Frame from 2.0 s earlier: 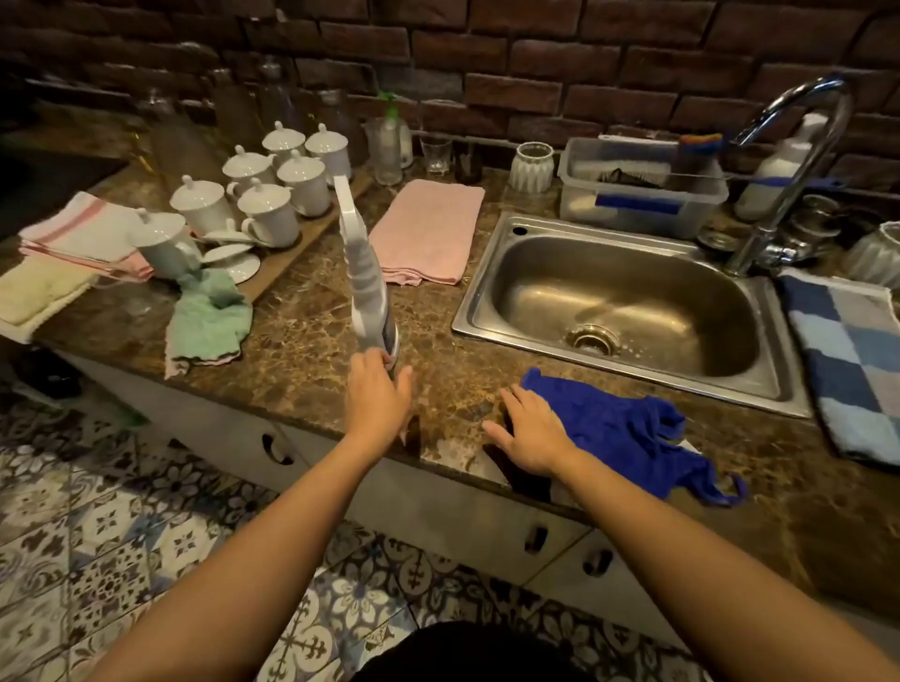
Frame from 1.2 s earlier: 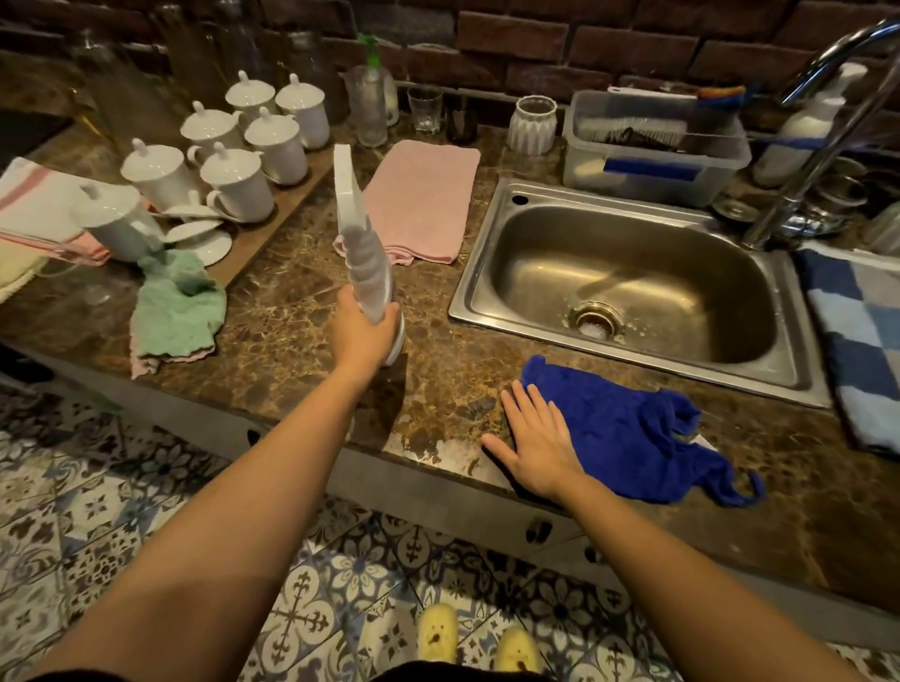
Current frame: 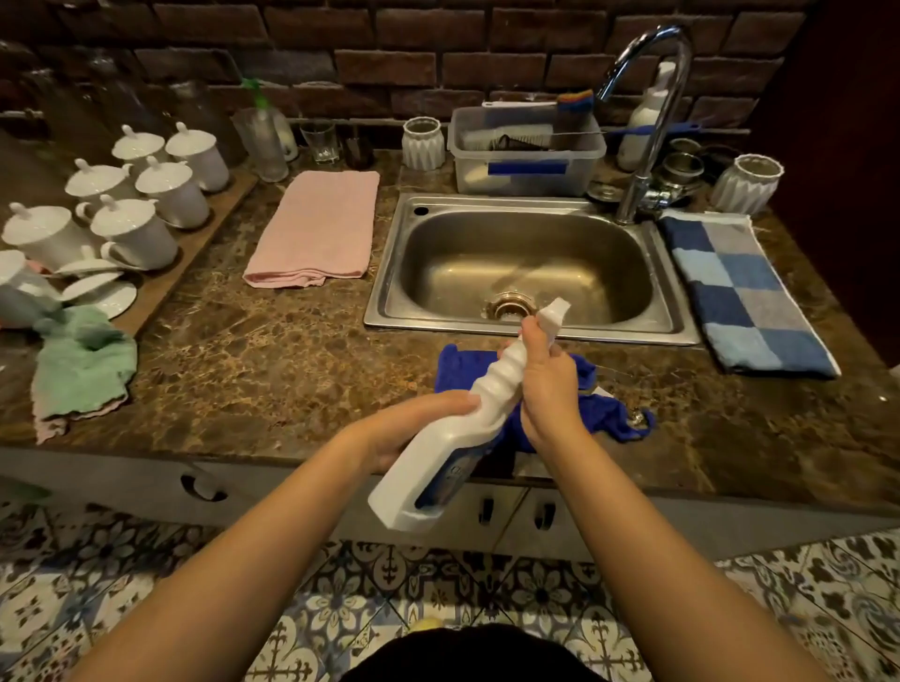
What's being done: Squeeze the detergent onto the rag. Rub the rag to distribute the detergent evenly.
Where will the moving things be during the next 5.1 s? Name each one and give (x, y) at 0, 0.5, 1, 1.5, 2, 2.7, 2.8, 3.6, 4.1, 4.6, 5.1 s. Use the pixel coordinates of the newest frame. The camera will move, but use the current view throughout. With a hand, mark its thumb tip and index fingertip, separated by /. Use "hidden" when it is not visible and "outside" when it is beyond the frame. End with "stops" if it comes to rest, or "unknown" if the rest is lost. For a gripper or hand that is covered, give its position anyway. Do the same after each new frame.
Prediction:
white spray bottle: (464, 429) (478, 499) (479, 510) (466, 492) (388, 339) (342, 288) stops
blue rag: (485, 380) (485, 380) (485, 380) (485, 380) (485, 380) (510, 389) (511, 387) (570, 377) (588, 374) (610, 349) (619, 344)
left hand: (481, 405)/(494, 421) (508, 475)/(513, 479) (502, 489)/(504, 502) (495, 476)/(505, 475) (398, 343)/(396, 307) (366, 304)/(327, 282) (361, 312)/(314, 289) (512, 347)/(513, 360) (538, 297)/(569, 308) (549, 281)/(581, 301) (569, 275)/(591, 291)
right hand: (521, 321)/(512, 332) (531, 391)/(518, 409) (533, 404)/(517, 425) (519, 380)/(507, 396) (549, 374)/(549, 364) (567, 391)/(573, 386) (571, 382)/(572, 383) (627, 366)/(627, 373) (562, 293)/(562, 334) (584, 275)/(583, 329) (603, 258)/(592, 310)

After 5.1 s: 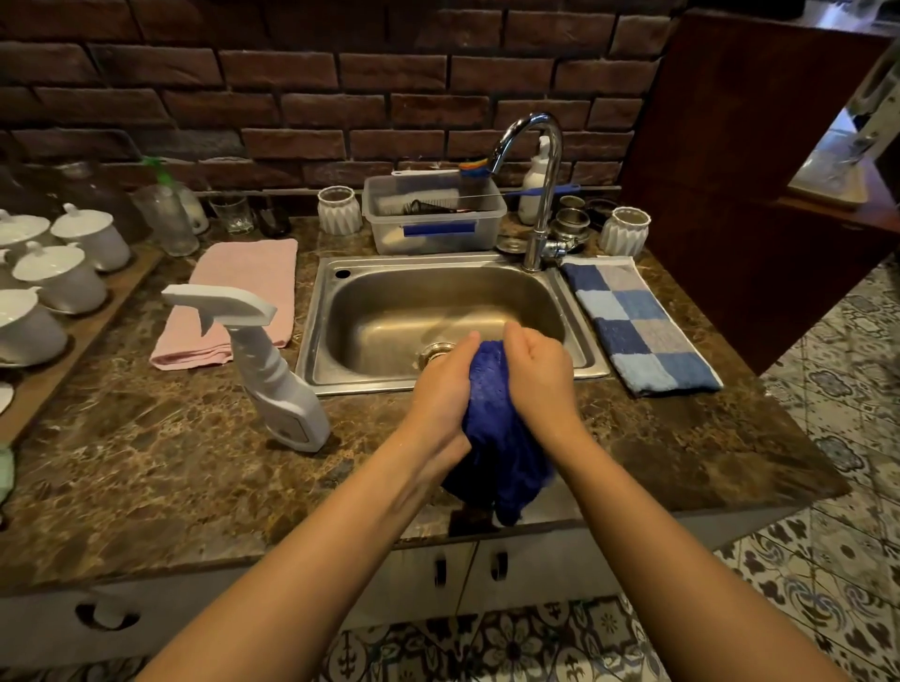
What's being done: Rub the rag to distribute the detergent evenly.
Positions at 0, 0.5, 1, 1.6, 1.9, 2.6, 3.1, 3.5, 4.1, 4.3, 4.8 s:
blue rag: (495, 433) (511, 434) (509, 458) (515, 444) (531, 453) (528, 403) (522, 458) (531, 461) (537, 450) (509, 465) (510, 392)
left hand: (481, 336)/(501, 348) (481, 331)/(526, 350) (480, 336)/(500, 353) (494, 337)/(514, 354) (501, 314)/(533, 335) (442, 386)/(450, 395) (471, 321)/(518, 346) (474, 315)/(510, 333) (480, 308)/(506, 325) (480, 316)/(492, 340) (465, 279)/(519, 309)
right hand: (507, 318)/(504, 366) (517, 325)/(524, 363) (505, 328)/(506, 381) (495, 301)/(484, 353) (514, 311)/(499, 336) (532, 292)/(532, 338) (502, 294)/(497, 357) (498, 277)/(497, 339) (501, 295)/(488, 356) (473, 294)/(470, 350) (528, 287)/(502, 319)

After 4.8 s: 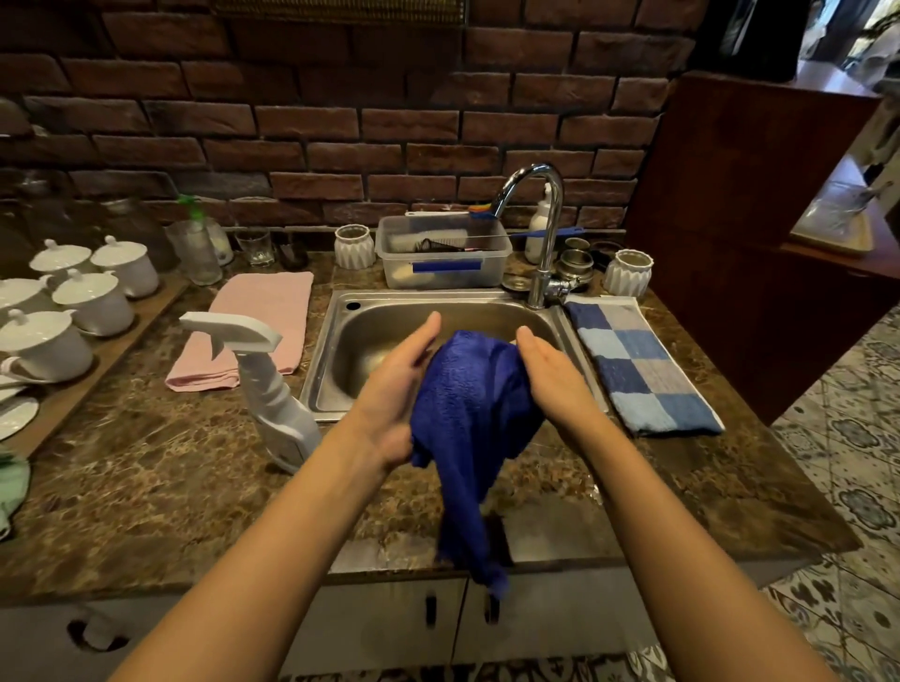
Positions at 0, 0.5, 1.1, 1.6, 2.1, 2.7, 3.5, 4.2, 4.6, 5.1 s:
blue rag: (471, 419) (484, 429) (439, 472) (460, 439) (450, 434) (461, 398) (477, 397) (498, 377) (466, 420) (452, 454)
left hand: (451, 315)/(498, 344) (392, 426)/(400, 423) (426, 337)/(460, 361) (442, 325)/(478, 345) (448, 316)/(482, 341) (381, 342)/(381, 346) (404, 386)/(399, 376) (426, 364)/(444, 361) (454, 334)/(473, 356) (446, 325)/(469, 353)
right hand: (515, 324)/(490, 353) (529, 349)/(517, 359) (435, 323)/(429, 374) (460, 283)/(449, 342) (477, 280)/(462, 337) (500, 366)/(503, 350) (520, 323)/(499, 313) (526, 295)/(516, 330) (453, 344)/(478, 384) (456, 329)/(442, 381)

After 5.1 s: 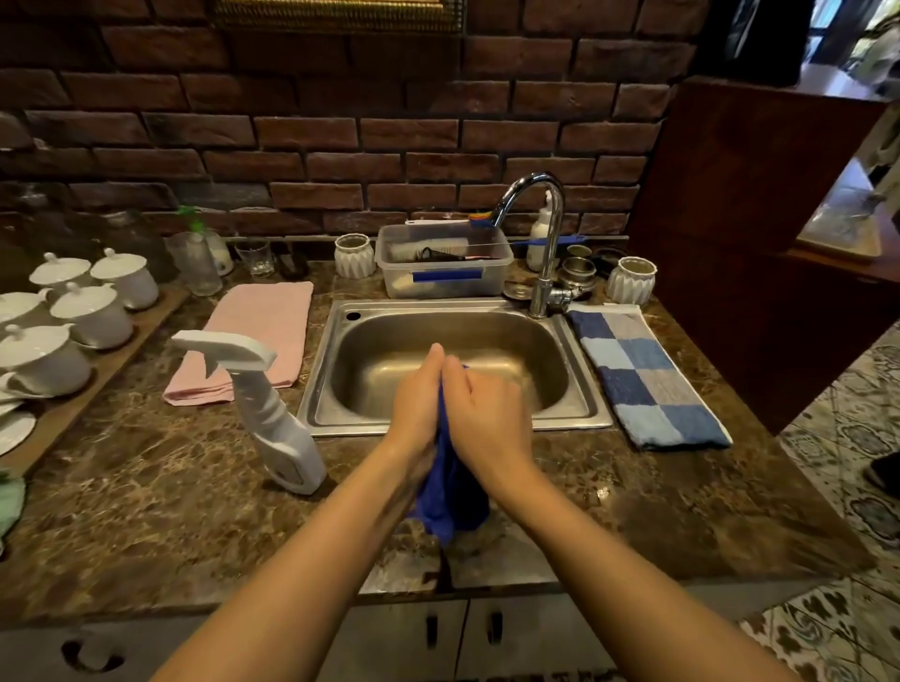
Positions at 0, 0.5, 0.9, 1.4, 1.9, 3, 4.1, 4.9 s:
blue rag: (450, 478) (477, 456) (470, 439) (457, 461) (450, 478) (496, 410) (476, 379) (470, 309)
left hand: (444, 342)/(467, 372) (457, 357)/(497, 380) (430, 355)/(434, 369) (437, 352)/(455, 376) (435, 350)/(465, 379) (488, 361)/(493, 376) (466, 298)/(483, 313) (455, 287)/(456, 297)
right hand: (454, 348)/(439, 401) (488, 320)/(491, 370) (498, 417)/(492, 413) (436, 364)/(459, 412) (452, 356)/(450, 411) (512, 366)/(510, 355) (473, 295)/(468, 323) (472, 263)/(469, 274)

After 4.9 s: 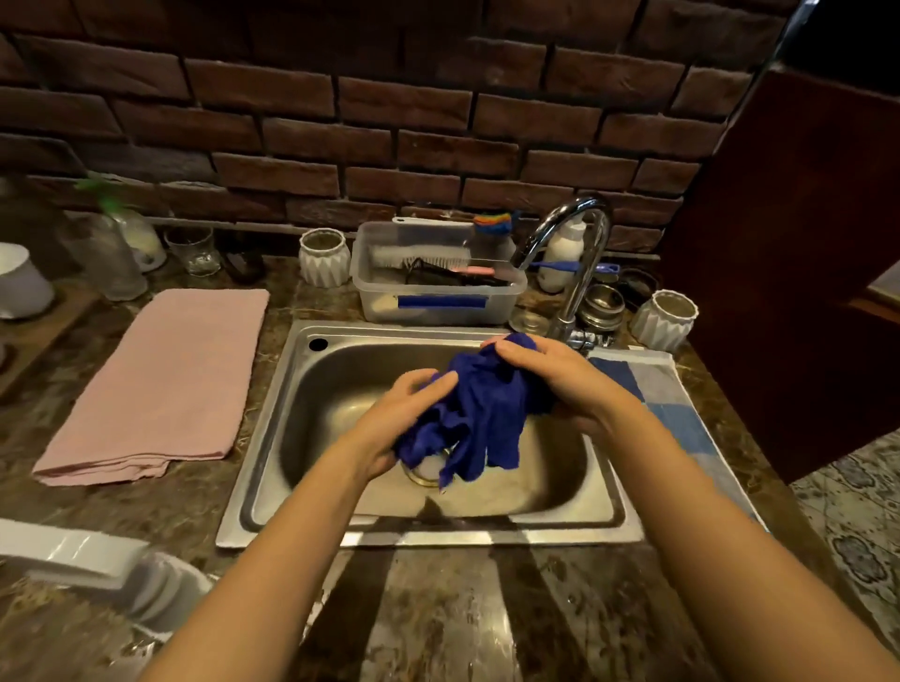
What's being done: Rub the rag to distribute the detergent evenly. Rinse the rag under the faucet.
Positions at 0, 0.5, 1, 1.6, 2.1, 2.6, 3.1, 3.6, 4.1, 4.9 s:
blue rag: (478, 408) (494, 384) (493, 388) (485, 395) (508, 405) (485, 413) (516, 389) (496, 385) (489, 381) (481, 387)
left hand: (459, 374)/(458, 375) (478, 362)/(456, 363) (470, 371)/(488, 366) (492, 339)/(511, 386) (505, 354)/(520, 369) (497, 348)/(508, 365) (520, 338)/(537, 372) (503, 342)/(500, 374) (487, 337)/(495, 364) (481, 344)/(492, 361)
right hand: (488, 347)/(480, 353) (531, 347)/(518, 313) (536, 354)/(522, 355) (514, 383)/(519, 387) (517, 345)/(513, 379) (503, 344)/(492, 379) (542, 341)/(537, 372) (598, 325)/(594, 339) (603, 332)/(594, 351) (600, 325)/(591, 329)

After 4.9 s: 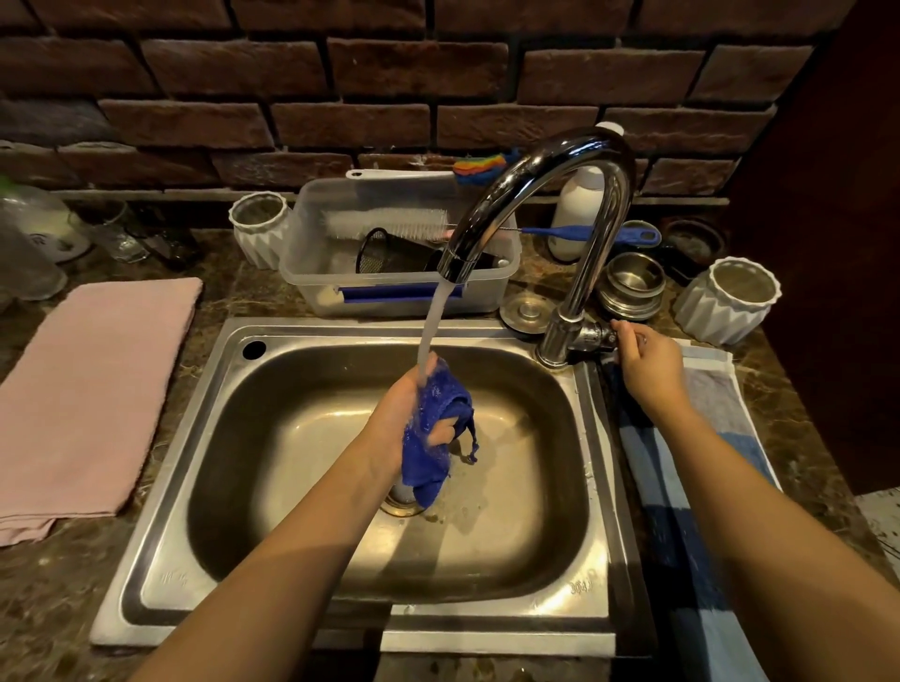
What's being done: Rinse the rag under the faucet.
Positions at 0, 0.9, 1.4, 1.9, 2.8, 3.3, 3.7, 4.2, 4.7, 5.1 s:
blue rag: (435, 426) (419, 437) (421, 433) (420, 457) (411, 448) (402, 443) (399, 422) (412, 441) (403, 425) (408, 435)
left hand: (437, 362)/(451, 388) (427, 370)/(440, 381) (443, 386)/(452, 394) (423, 385)/(434, 386) (400, 396)/(431, 411) (403, 396)/(428, 402) (361, 393)/(402, 397) (406, 402)/(427, 412) (391, 399)/(408, 404) (411, 381)/(438, 400)
right hand: (621, 322)/(609, 323) (621, 313)/(615, 335) (470, 371)/(450, 391) (425, 354)/(416, 380) (409, 351)/(406, 378) (408, 383)/(408, 383) (431, 378)/(417, 365) (412, 365)/(412, 396) (399, 402)/(396, 380) (409, 374)/(411, 383)

